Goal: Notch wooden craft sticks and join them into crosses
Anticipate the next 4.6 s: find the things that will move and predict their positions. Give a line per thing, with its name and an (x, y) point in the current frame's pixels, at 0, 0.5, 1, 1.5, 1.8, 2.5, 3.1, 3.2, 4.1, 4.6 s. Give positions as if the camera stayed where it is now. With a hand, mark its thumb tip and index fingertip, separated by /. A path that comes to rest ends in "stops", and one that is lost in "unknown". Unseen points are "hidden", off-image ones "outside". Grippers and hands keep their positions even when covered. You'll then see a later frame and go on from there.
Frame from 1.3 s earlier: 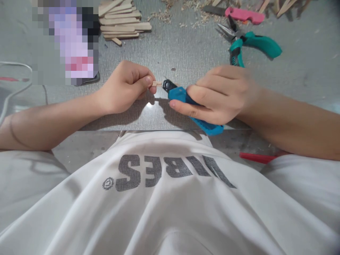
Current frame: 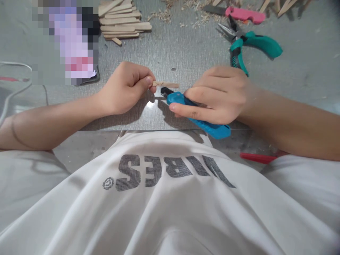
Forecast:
wooden craft stick: (165, 84) (165, 86) (165, 86) (165, 89) (165, 90) (165, 92) (166, 84) (166, 86) (161, 87) (165, 89)
left hand: (156, 82)/(150, 96) (161, 83)/(150, 96) (157, 84)/(150, 97) (154, 87)/(149, 98) (156, 90)/(150, 99) (159, 89)/(150, 101) (166, 82)/(151, 96) (162, 83)/(151, 96) (168, 86)/(153, 97) (159, 94)/(153, 100)
right hand: (177, 112)/(164, 108) (175, 112)/(163, 109) (173, 111)/(164, 108) (176, 118)/(164, 112) (176, 117)/(166, 107) (170, 109)/(176, 104) (174, 108)/(173, 101) (173, 108)/(171, 101) (175, 110)/(170, 102) (173, 112)/(171, 102)

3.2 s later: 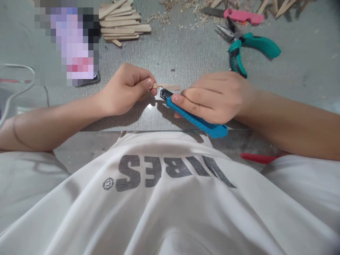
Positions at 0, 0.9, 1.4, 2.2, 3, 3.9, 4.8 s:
blue utility knife: (193, 116) (195, 114) (194, 117) (192, 119) (204, 97) (236, 89) (211, 95)
wooden craft stick: (166, 86) (161, 88) (165, 90) (164, 88) (165, 92) (162, 97) (160, 104)
left hand: (162, 84)/(151, 96) (168, 87)/(153, 98) (159, 95)/(153, 100) (158, 94)/(154, 98) (152, 95)/(154, 103) (151, 93)/(148, 102) (149, 99)/(146, 107)
right hand: (173, 109)/(171, 101) (175, 111)/(170, 102) (173, 113)/(171, 102) (173, 118)/(169, 106) (178, 99)/(174, 61) (194, 83)/(184, 72) (175, 100)/(162, 94)

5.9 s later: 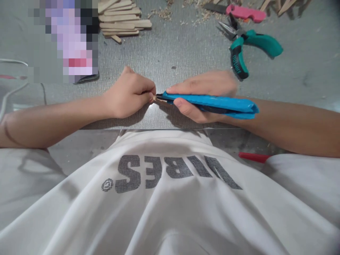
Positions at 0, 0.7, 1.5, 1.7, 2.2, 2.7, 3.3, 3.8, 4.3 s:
blue utility knife: (208, 103) (227, 68) (226, 75) (227, 76) (223, 81) (219, 69) (219, 84) (222, 85) (219, 87)
wooden craft stick: (160, 101) (165, 99) stops
left hand: (151, 96)/(147, 105) (154, 96)/(150, 101) (155, 93)/(153, 102) (154, 92)/(154, 101) (155, 94)/(153, 103) (155, 94)/(155, 101) stops
right hand: (174, 102)/(160, 96) (178, 70)/(167, 80) (183, 81)/(170, 82) (182, 80)/(170, 80) (178, 89)/(168, 88) (175, 83)/(168, 89) (178, 93)/(165, 90) (183, 95)/(168, 91) (179, 99)/(167, 95)

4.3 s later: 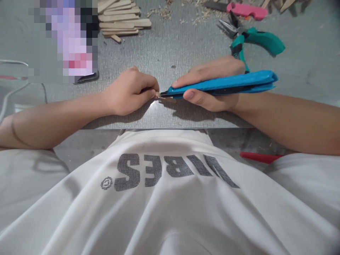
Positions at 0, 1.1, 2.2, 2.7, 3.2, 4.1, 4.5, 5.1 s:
blue utility knife: (219, 86) (219, 89) (224, 71) (227, 56) (238, 54) (237, 52) (235, 58) (206, 116)
wooden craft stick: (165, 98) (166, 96) (166, 95) (169, 89) (168, 83) (172, 81) (163, 79) (166, 94)
left hand: (155, 92)/(155, 101) (155, 91)/(152, 100) (155, 92)/(153, 99) (156, 86)/(156, 95) (156, 81)/(155, 91) (156, 84)/(160, 93) (158, 81)/(159, 91) (158, 91)/(150, 98)
right hand: (179, 98)/(167, 94) (180, 97)/(167, 92) (178, 77)/(168, 79) (183, 63)/(173, 69) (187, 52)/(184, 63) (197, 39)/(184, 56) (186, 66)/(176, 71) (177, 121)/(170, 107)

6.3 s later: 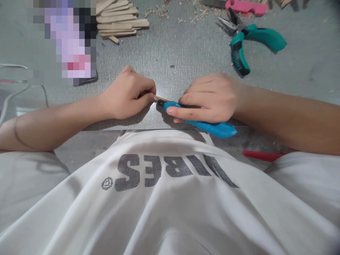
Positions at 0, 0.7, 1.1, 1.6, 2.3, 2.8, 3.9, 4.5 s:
blue utility knife: (197, 120) (198, 118) (200, 114) (191, 119) (199, 124) (191, 125) (193, 125) (195, 125)
right hand: (172, 124)/(168, 115) (171, 124)/(164, 117) (171, 120)/(163, 110) (173, 114)/(163, 115) (177, 123)/(166, 117) (171, 118)/(161, 120) (171, 122)/(159, 117) (171, 121)/(160, 115)

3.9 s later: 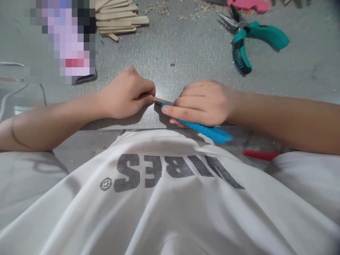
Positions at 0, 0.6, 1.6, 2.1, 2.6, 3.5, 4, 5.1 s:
blue utility knife: (193, 124) (195, 124) (196, 122) (192, 121) (188, 119) (196, 119) (188, 118) (190, 119)
wooden craft stick: (164, 101) (165, 101) (165, 101) (166, 96) (166, 88) (165, 94) (166, 88) (166, 90)
left hand: (152, 98)/(147, 106) (153, 99)/(148, 107) (152, 99)/(150, 107) (153, 96)/(151, 104) (158, 95)/(152, 98) (152, 93)/(152, 103) (161, 96)/(152, 100) (155, 91)/(151, 97)
right hand: (171, 122)/(159, 116) (171, 120)/(160, 114) (177, 121)/(163, 117) (174, 114)/(167, 112) (174, 108)/(163, 111) (173, 120)/(162, 111) (173, 113)/(160, 114) (172, 114)/(161, 113)

